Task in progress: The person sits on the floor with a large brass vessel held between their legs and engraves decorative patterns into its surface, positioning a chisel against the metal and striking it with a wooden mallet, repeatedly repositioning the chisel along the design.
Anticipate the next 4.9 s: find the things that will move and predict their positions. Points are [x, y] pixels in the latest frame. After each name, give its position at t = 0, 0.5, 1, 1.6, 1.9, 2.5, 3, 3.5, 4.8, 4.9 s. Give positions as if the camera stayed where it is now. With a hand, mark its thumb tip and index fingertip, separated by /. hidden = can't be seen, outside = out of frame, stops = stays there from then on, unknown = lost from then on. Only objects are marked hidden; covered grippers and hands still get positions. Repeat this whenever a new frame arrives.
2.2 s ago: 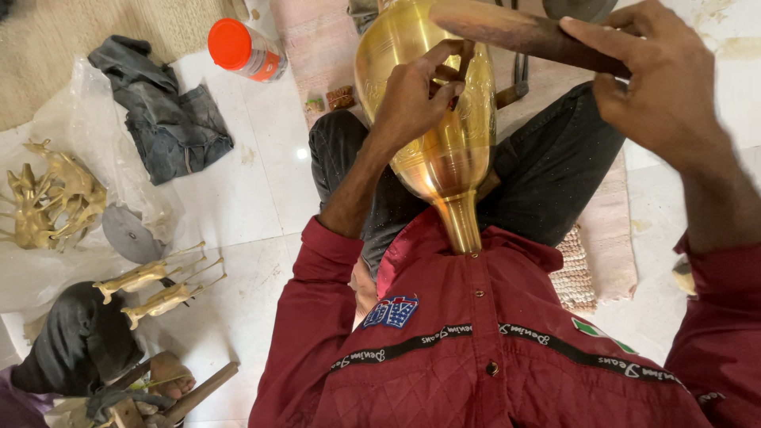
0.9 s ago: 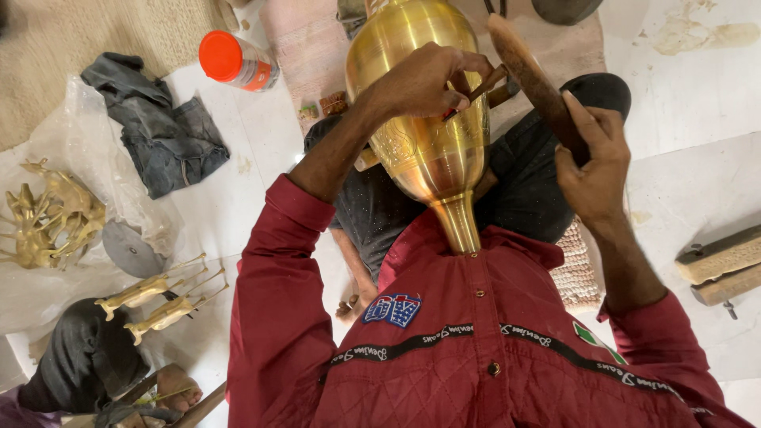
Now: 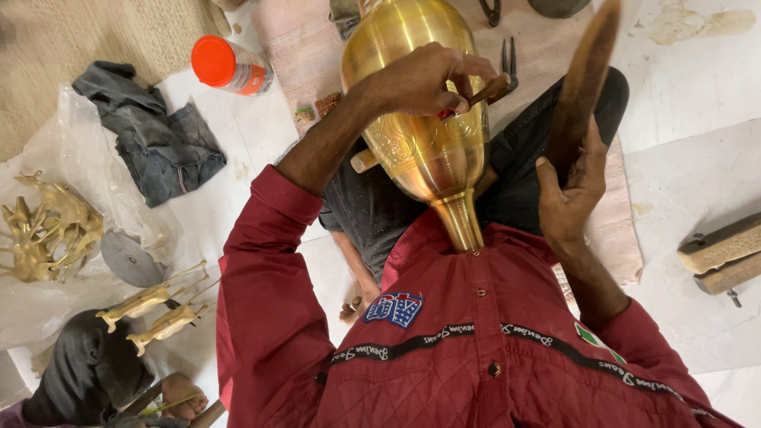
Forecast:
small metal chisel: [483, 94] [485, 107] [484, 119] [476, 96] [446, 63] [425, 87] [429, 84] [433, 84] [456, 91] [458, 91]
flat wooden mallet stick: [581, 90] [576, 119] [600, 118] [537, 120] [513, 113] [496, 57] [508, 27] [493, 30] [523, 67] [564, 63]
left hand: [466, 106]/[498, 76] [465, 117]/[500, 97] [463, 123]/[494, 115] [472, 105]/[500, 95] [446, 83]/[453, 51] [431, 101]/[421, 61] [433, 102]/[425, 61] [432, 101]/[432, 63] [445, 107]/[464, 72] [449, 108]/[464, 71]
right hand: [543, 161]/[587, 117] [539, 172]/[578, 126] [536, 173]/[570, 136] [530, 173]/[557, 130] [527, 165]/[530, 116] [557, 101]/[535, 59] [546, 67]/[534, 6] [543, 66]/[519, 15] [556, 116]/[565, 59] [556, 122]/[560, 66]

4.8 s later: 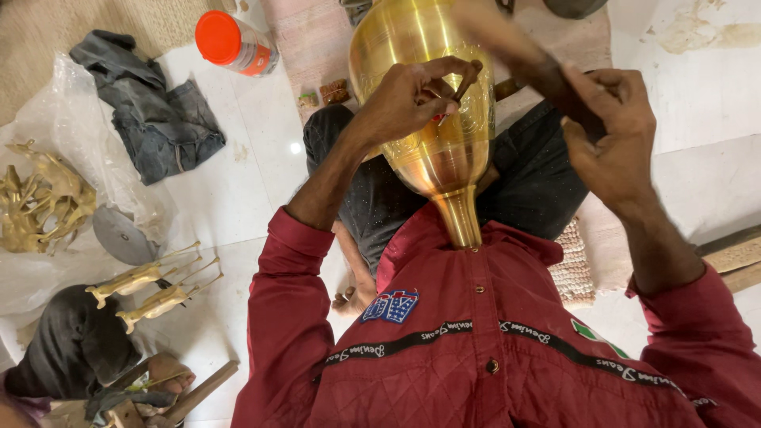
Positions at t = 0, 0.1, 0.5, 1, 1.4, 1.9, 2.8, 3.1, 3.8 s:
small metal chisel: [463, 87] [465, 86] [466, 92] [470, 102] [470, 110] [471, 111] [470, 118] [466, 123] [468, 41]
flat wooden mallet stick: [533, 67] [573, 65] [573, 74] [585, 89] [602, 92] [538, 106] [527, 110] [544, 114] [529, 109]
left hand: [451, 102]/[472, 68] [454, 103]/[473, 67] [455, 109]/[477, 73] [455, 116]/[482, 80] [457, 122]/[486, 91] [457, 119]/[487, 94] [453, 122]/[484, 101] [444, 125]/[480, 107] [458, 58]/[479, 11]
right hand: [561, 119]/[575, 61] [560, 125]/[570, 68] [563, 137]/[578, 89] [562, 153]/[583, 98] [569, 157]/[605, 108] [555, 162]/[582, 117] [555, 169]/[578, 126] [553, 167]/[571, 126] [529, 163]/[543, 117]

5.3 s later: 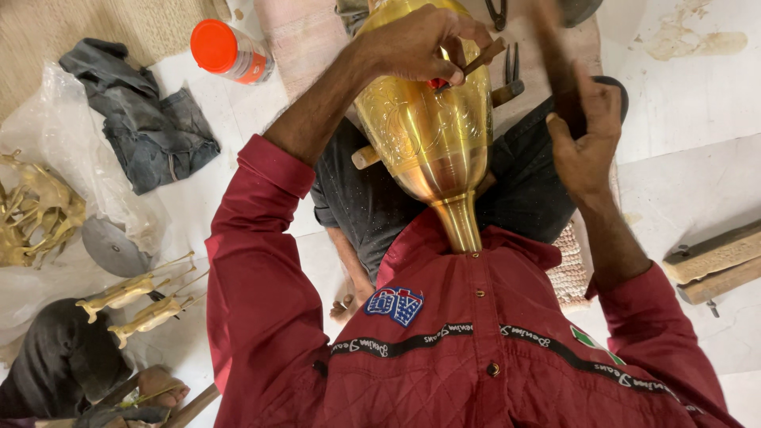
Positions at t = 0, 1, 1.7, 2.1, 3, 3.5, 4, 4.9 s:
small metal chisel: [477, 62] [471, 54] [465, 51] [457, 52] [446, 58] [442, 62] [433, 70] [435, 70]
flat wooden mallet stick: [561, 65] [552, 51] [528, 28] [559, 19] [545, 13] [476, 14] [523, 3] [460, 16]
left hand: [462, 80]/[492, 47] [458, 74]/[482, 38] [456, 71]/[472, 29] [449, 72]/[463, 30] [442, 78]/[446, 36] [438, 81]/[438, 43] [436, 90]/[427, 49] [437, 87]/[431, 49]
right hand: [552, 118]/[586, 60] [566, 96]/[584, 39] [574, 71]/[573, 18] [562, 63]/outside [553, 38]/outside [553, 31]/outside [547, 18]/outside [525, 24]/outside

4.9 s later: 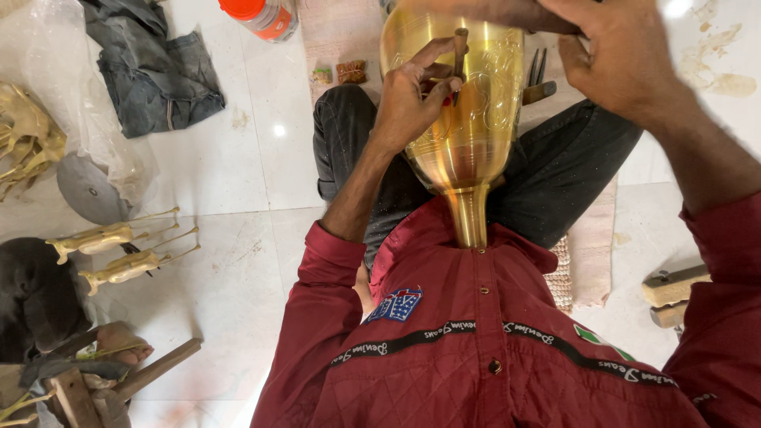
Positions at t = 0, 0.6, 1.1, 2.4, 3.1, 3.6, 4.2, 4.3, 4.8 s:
small metal chisel: [459, 63] [456, 68] [458, 68] [461, 76] [462, 82] [464, 81] [468, 90] [468, 96] [474, 103]
flat wooden mallet stick: [499, 10] [566, 14] [559, 17] [497, 30] [501, 39] [508, 40] [578, 50] [513, 58] [523, 72]
left hand: [458, 80]/[459, 40] [456, 87]/[453, 44] [458, 89]/[455, 44] [458, 95]/[459, 54] [457, 100]/[460, 61] [458, 100]/[464, 62] [458, 107]/[472, 70] [454, 109]/[472, 72] [458, 115]/[482, 81]
right hand: [561, 30]/outside [560, 32]/outside [559, 37]/[541, 5] [569, 51]/[543, 1] [568, 63]/[551, 22] [564, 78]/[555, 21] [565, 92]/[565, 39] [568, 100]/[562, 51] [563, 119]/[572, 70]

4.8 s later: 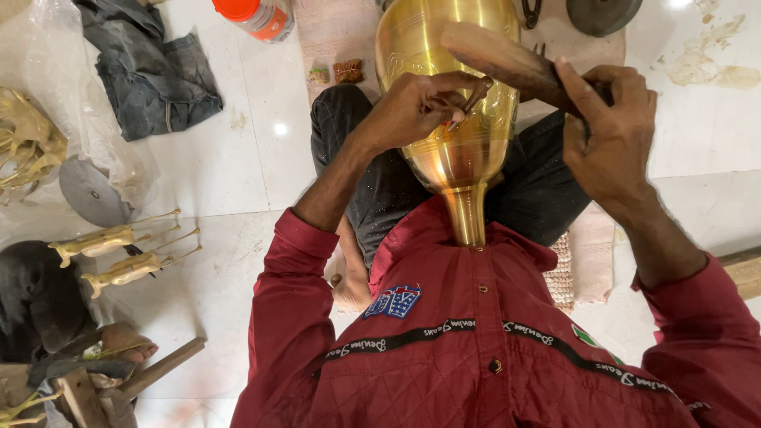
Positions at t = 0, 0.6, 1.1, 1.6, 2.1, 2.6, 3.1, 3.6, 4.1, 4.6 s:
small metal chisel: [472, 100] [477, 107] [480, 120] [415, 55] [411, 48] [407, 41] [403, 34] [458, 45] [456, 41] [463, 43]
flat wooden mallet stick: [521, 68] [541, 88] [583, 98] [556, 113] [530, 136] [532, 133] [600, 86] [552, 78] [533, 48] outside
left hand: [456, 112]/[480, 78] [448, 110]/[486, 82] [466, 124]/[494, 101] [420, 56]/[430, 39] outside/[379, 12] [368, 3]/[381, 11] [404, 43]/[409, 29] [456, 67]/[464, 27] [457, 63]/[459, 15] [460, 60]/[469, 20]
right hand: [563, 115]/[571, 65] [559, 146]/[565, 93] [558, 152]/[582, 112] [551, 176]/[568, 128] [503, 152]/[497, 151] [485, 169]/[487, 157] [555, 147]/[575, 125] [574, 139]/[584, 86] [591, 85]/[581, 41] [585, 35]/outside

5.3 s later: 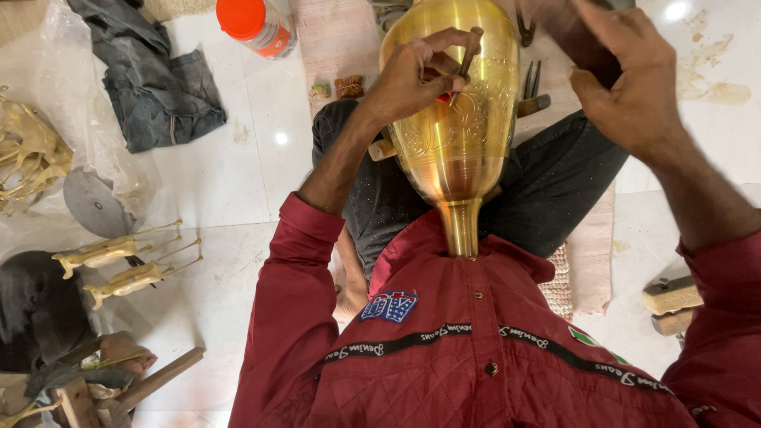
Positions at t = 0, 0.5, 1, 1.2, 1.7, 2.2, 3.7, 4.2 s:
small metal chisel: [466, 62] [465, 66] [464, 75] stops
flat wooden mallet stick: [573, 33] [581, 39] [525, 43] [574, 36] [530, 41] [572, 47] [557, 40] [551, 53]
left hand: [463, 81]/[473, 38] [461, 87]/[471, 43] [458, 93]/[469, 52] [458, 96]/[470, 55] [462, 94]/[474, 49] [459, 95]/[471, 53] [454, 97]/[469, 59] [456, 96]/[468, 59]
right hand: [583, 70]/[577, 6] [580, 75]/[579, 15] [583, 82]/[571, 28] [589, 78]/[595, 13] [579, 86]/[574, 20] [582, 86]/[581, 27] [577, 76]/[580, 18] [567, 81]/[562, 23]

